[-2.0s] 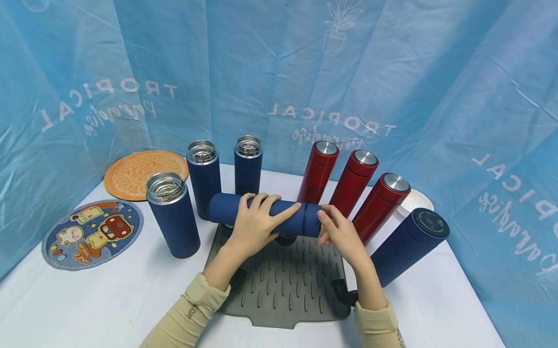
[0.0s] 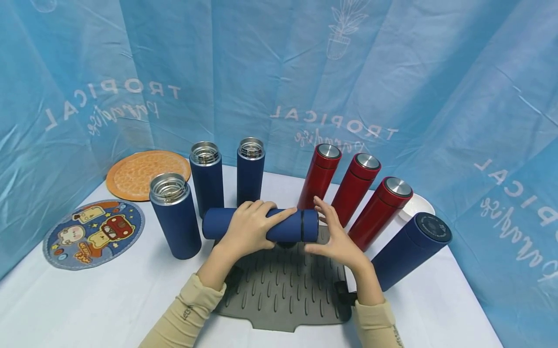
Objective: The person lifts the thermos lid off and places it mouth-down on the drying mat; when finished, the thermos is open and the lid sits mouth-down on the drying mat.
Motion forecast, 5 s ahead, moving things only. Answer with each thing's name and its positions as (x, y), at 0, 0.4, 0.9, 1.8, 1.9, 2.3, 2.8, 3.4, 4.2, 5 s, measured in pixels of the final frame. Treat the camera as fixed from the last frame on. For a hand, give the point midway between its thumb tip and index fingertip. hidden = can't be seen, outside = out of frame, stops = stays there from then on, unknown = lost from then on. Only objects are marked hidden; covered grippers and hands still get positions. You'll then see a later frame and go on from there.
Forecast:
blue thermos body: (252, 224) (253, 225) (254, 226) (253, 225) (253, 225) (252, 223) (252, 223) (253, 223) (253, 222) (272, 198)
blue thermos lid: (310, 226) (312, 228) (312, 228) (312, 227) (312, 228) (312, 229) (312, 230) (314, 229) (317, 226) (325, 226)
right hand: (303, 218) (307, 220) (306, 221) (308, 220) (309, 215) (308, 222) (309, 216) (306, 227) (307, 224) (315, 222)

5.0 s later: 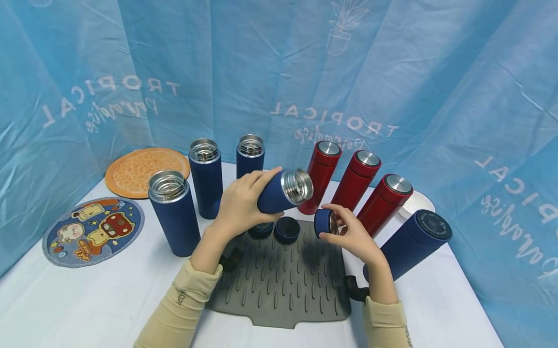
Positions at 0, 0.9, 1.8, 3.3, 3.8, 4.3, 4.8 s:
blue thermos body: (272, 196) (282, 190) (284, 183) (285, 177) stops
blue thermos lid: (324, 223) (323, 225) (321, 228) (314, 233) stops
left hand: (276, 193) (280, 181) (280, 170) (253, 208) (246, 213) stops
right hand: (315, 220) (312, 223) (309, 226) (305, 231) (304, 232) (308, 207) (320, 173)

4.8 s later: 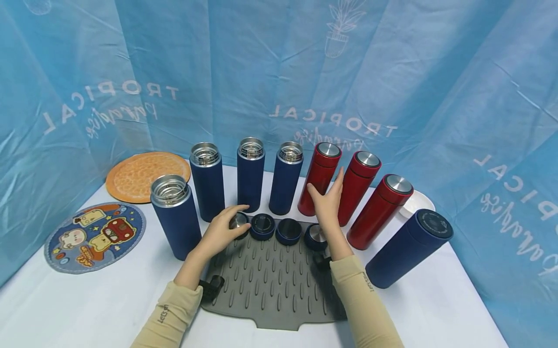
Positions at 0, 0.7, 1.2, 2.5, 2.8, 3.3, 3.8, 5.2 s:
glossy red thermos body: (317, 183) (318, 183) (323, 187) (308, 242) (304, 241) (315, 233) stops
glossy red steel-topped lid: (328, 154) (329, 155) (338, 154) (258, 228) (256, 228) (263, 223) stops
right hand: (321, 174) (314, 170) (317, 171) (274, 235) (271, 235) (279, 228) stops

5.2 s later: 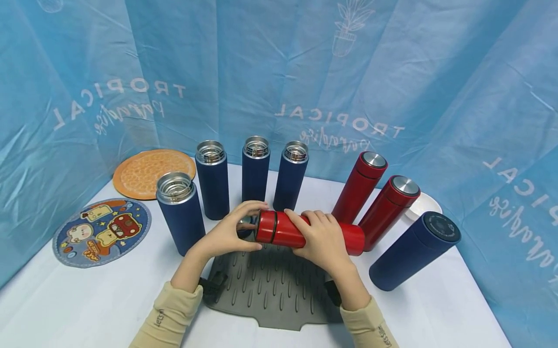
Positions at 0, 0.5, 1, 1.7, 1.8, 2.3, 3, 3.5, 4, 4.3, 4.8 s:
glossy red thermos body: (319, 234) (318, 234) (318, 234) (316, 232) (316, 230) (326, 217) (335, 205) (335, 187) (325, 182) stops
glossy red steel-topped lid: (267, 226) (264, 228) (264, 227) (255, 223) (248, 220) (243, 245) (240, 256) stops
left hand: (261, 224) (260, 217) (261, 228) (252, 214) (248, 211) (243, 245) (239, 260) (239, 259) (239, 259) (239, 259) (244, 249)
right hand: (283, 230) (282, 230) (283, 230) (283, 227) (286, 225) (306, 205) (326, 195) (330, 173) (321, 170) stops

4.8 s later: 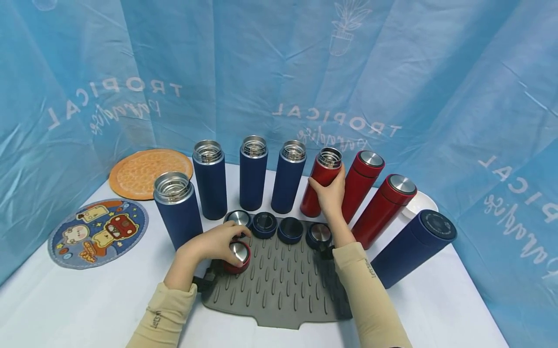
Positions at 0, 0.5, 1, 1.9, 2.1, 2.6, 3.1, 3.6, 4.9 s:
matte red thermos body: (356, 191) (356, 191) (351, 192) (346, 191) (338, 194) (320, 225) (316, 231) (314, 233) (321, 230)
matte red steel-topped lid: (370, 163) (370, 163) (370, 163) (367, 164) (347, 169) (278, 205) (267, 222) (263, 228) (267, 226)
left hand: (242, 249) (243, 226) (244, 224) (244, 226) (244, 227) (243, 226) (257, 213) (261, 227) (262, 227)
right hand: (321, 169) (342, 173) (355, 178) (350, 177) (339, 182) (292, 211) (281, 225) (278, 231) (282, 227)

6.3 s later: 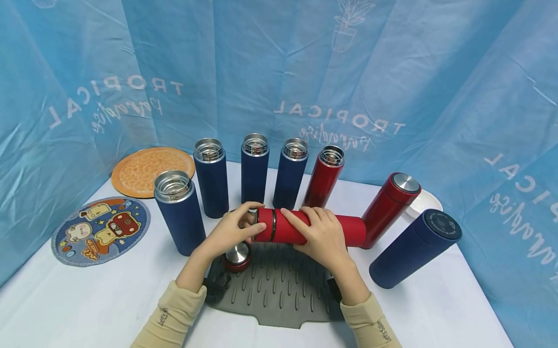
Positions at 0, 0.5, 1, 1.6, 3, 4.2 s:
matte red thermos body: (320, 229) (320, 229) (319, 229) (321, 227) (352, 201) (356, 185)
matte red steel-topped lid: (264, 224) (265, 226) (264, 225) (265, 221) (274, 263) (274, 264)
left hand: (261, 215) (262, 224) (261, 213) (260, 219) (273, 263) (272, 263)
right hand: (282, 226) (283, 226) (282, 226) (284, 223) (343, 189) (355, 171)

